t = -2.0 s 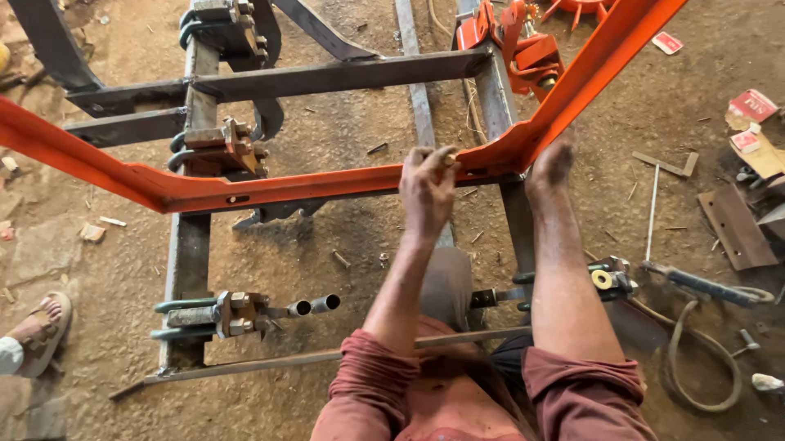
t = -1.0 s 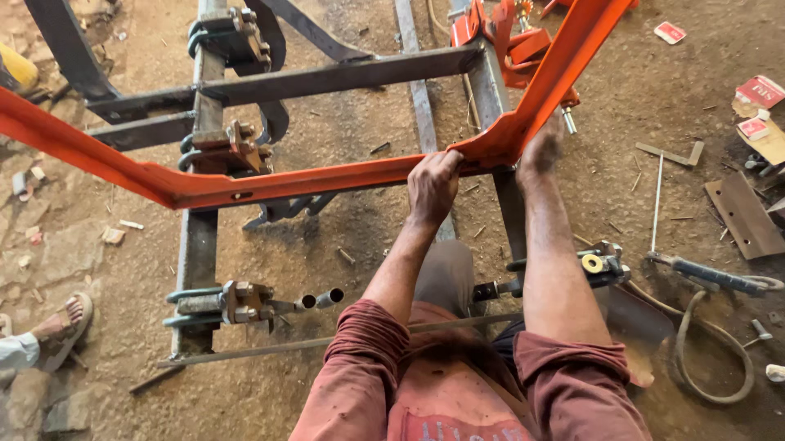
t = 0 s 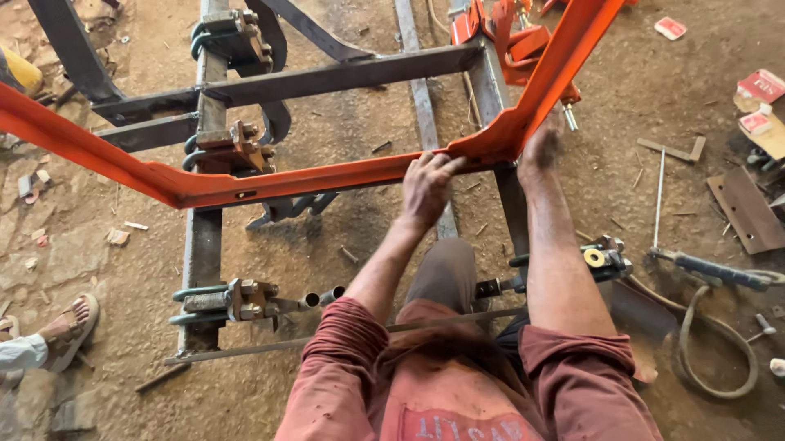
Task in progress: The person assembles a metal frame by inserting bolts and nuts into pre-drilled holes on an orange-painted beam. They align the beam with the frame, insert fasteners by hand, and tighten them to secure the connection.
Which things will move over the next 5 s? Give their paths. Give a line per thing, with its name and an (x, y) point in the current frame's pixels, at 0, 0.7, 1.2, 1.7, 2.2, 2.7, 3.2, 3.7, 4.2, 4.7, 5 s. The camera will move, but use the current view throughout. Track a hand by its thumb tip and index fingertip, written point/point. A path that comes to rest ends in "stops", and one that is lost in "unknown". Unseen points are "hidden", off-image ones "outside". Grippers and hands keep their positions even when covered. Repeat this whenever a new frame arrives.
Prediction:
left hand: (446, 170)/(457, 157) (430, 168)/(446, 133) (432, 177)/(448, 160) (437, 179)/(448, 165) (438, 176)/(449, 165) (433, 178)/(445, 165) (432, 180)/(443, 167) (431, 178)/(443, 163) (431, 181)/(442, 164) (431, 195)/(445, 162) (428, 195)/(444, 161)
right hand: (543, 99)/(537, 99) (488, 212)/(490, 204) (470, 337)/(461, 333) (458, 206)/(462, 194) (462, 176)/(457, 162) (463, 177)/(453, 166) (466, 176)/(448, 162) (479, 182)/(449, 170) (471, 181)/(440, 178) stops

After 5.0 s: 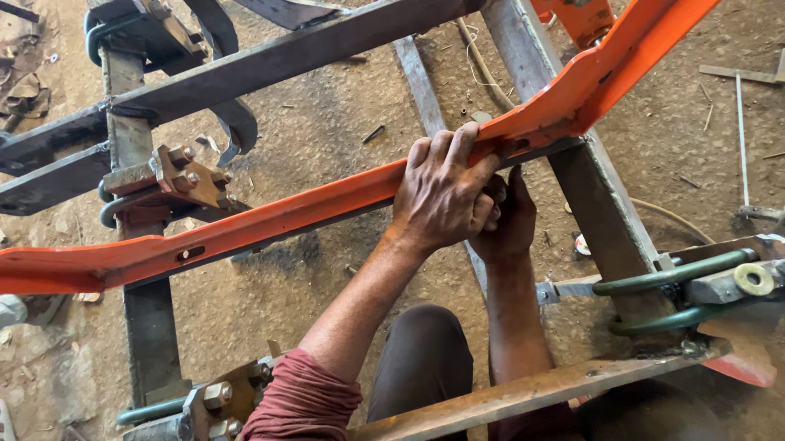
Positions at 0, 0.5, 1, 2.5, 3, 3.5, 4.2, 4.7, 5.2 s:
orange U-shaped metal beam: (341, 198) (341, 199) (342, 201) (349, 197) (349, 199) (349, 202) (354, 202) (359, 213) (358, 221)
left hand: (479, 203)/(497, 150) (480, 204)/(502, 147) (481, 204)/(501, 149) (496, 201)/(507, 152) (495, 202)/(504, 157) (498, 203)/(503, 160) (501, 203)/(503, 165) (490, 203)/(497, 163) (461, 173)/(454, 148)
right hand: (527, 165)/(485, 166) (524, 164)/(490, 163) (519, 167)/(486, 156) (522, 164)/(491, 145) (519, 168)/(488, 153) (531, 162)/(505, 141) (521, 166)/(492, 143) (500, 238)/(488, 224) (548, 222)/(571, 204)

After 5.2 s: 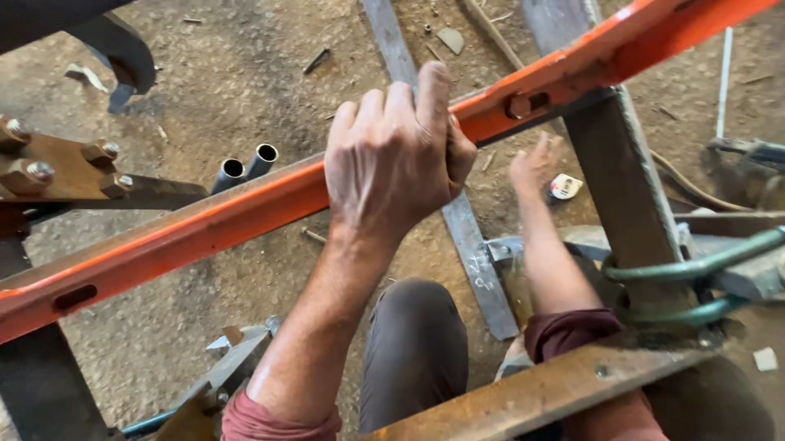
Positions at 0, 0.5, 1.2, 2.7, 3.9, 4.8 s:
orange U-shaped metal beam: (294, 196) (283, 195) (287, 203) (273, 198) stops
brass-coloured hex bolt: hidden hidden hidden (413, 239) (391, 283) (402, 284)
left hand: (437, 112)/(427, 74) (448, 113)/(426, 63) (467, 118)/(437, 79) (398, 243)/(413, 234) (370, 297)/(393, 280) (389, 282)/(380, 258)
right hand: (518, 147)/(543, 124) (462, 190)/(496, 166) (376, 315)/(384, 278) (423, 240)/(413, 231) (435, 278)/(417, 259) (401, 295)/(396, 262)

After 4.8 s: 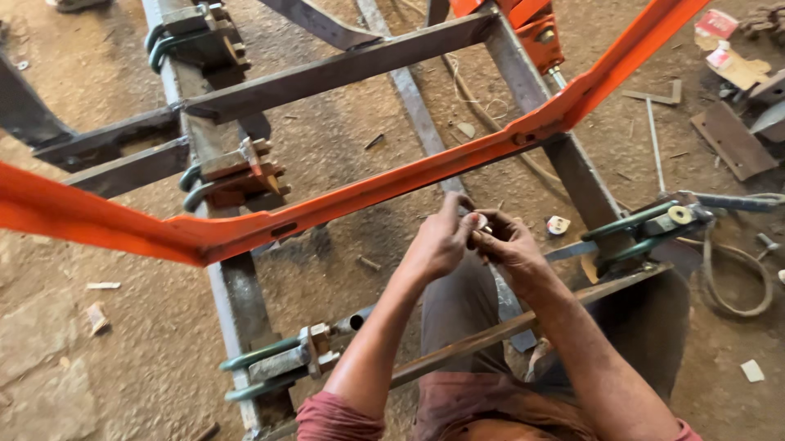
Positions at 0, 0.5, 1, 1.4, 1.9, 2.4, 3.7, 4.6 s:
orange U-shaped metal beam: (399, 181) (399, 181) (399, 181) (399, 181) (399, 181) (399, 181) (399, 181) (416, 166)
brass-coloured hex bolt: (481, 223) (484, 255) (487, 287) (489, 313) (490, 297) (516, 323) (487, 275) (503, 274)
left hand: (477, 215)/(467, 207) (477, 201)/(463, 196) (492, 326)/(477, 306) (502, 364)/(496, 317) (489, 317)/(494, 302) (514, 334)/(512, 310) (243, 396)/(249, 391) (141, 186)/(146, 188)
right hand: (480, 230)/(473, 216) (498, 223)/(496, 210) outside (655, 343)/(645, 337) (722, 268)/(717, 265) (518, 322)/(502, 302) (489, 283)/(496, 273) (500, 288)/(513, 289)

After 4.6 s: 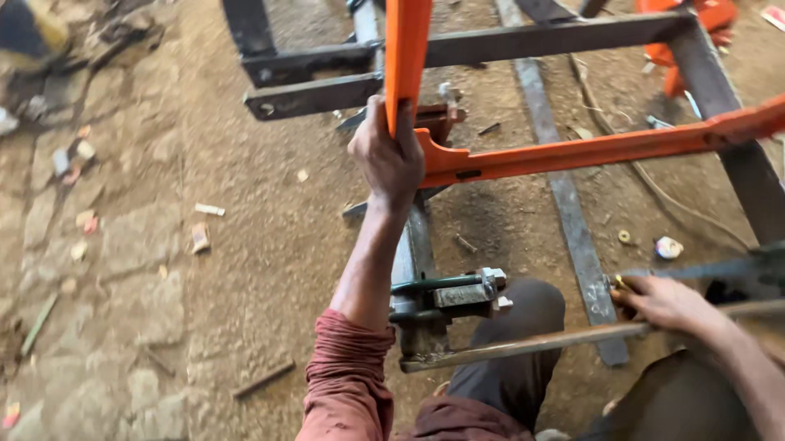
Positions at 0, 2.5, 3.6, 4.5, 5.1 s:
orange U-shaped metal beam: (589, 152) (570, 135) (565, 151) (617, 141) (618, 138)
brass-coloured hex bolt: (619, 283) (638, 266) hidden hidden (505, 90)
left hand: (401, 100)/(395, 105) (368, 99)/(363, 101) (440, 144)/(430, 122) (392, 114)/(417, 113) (401, 120)/(400, 119)
right hand: (616, 295)/(625, 301) (635, 278)/(636, 284) outside (503, 16)/(477, 34) (494, 100)/(502, 106)

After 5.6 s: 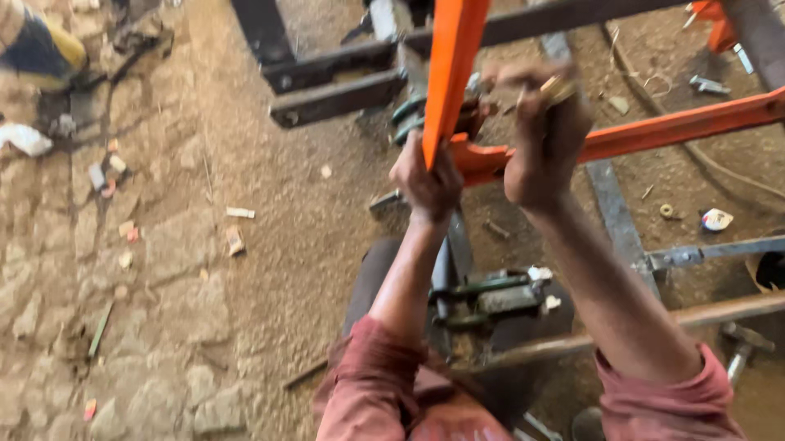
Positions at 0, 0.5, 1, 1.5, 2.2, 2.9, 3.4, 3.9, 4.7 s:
orange U-shaped metal beam: (638, 136) (598, 120) (640, 143) (605, 144) (637, 146) (584, 150) (597, 142) (606, 135) (630, 152)
brass-coloured hex bolt: (556, 89) (577, 28) outside (655, 268) outside (657, 438) outside hidden hidden
left hand: (442, 137)/(438, 144) (466, 141)/(450, 139) (471, 157)/(452, 132) (448, 150)/(449, 93) (444, 145)/(438, 136) (415, 177)/(390, 126) unknown
right hand: (534, 102)/(512, 89) (542, 43)/outside outside (576, 3)/outside outside outside/(666, 435) outside (686, 440)/outside (685, 399)/(700, 405)

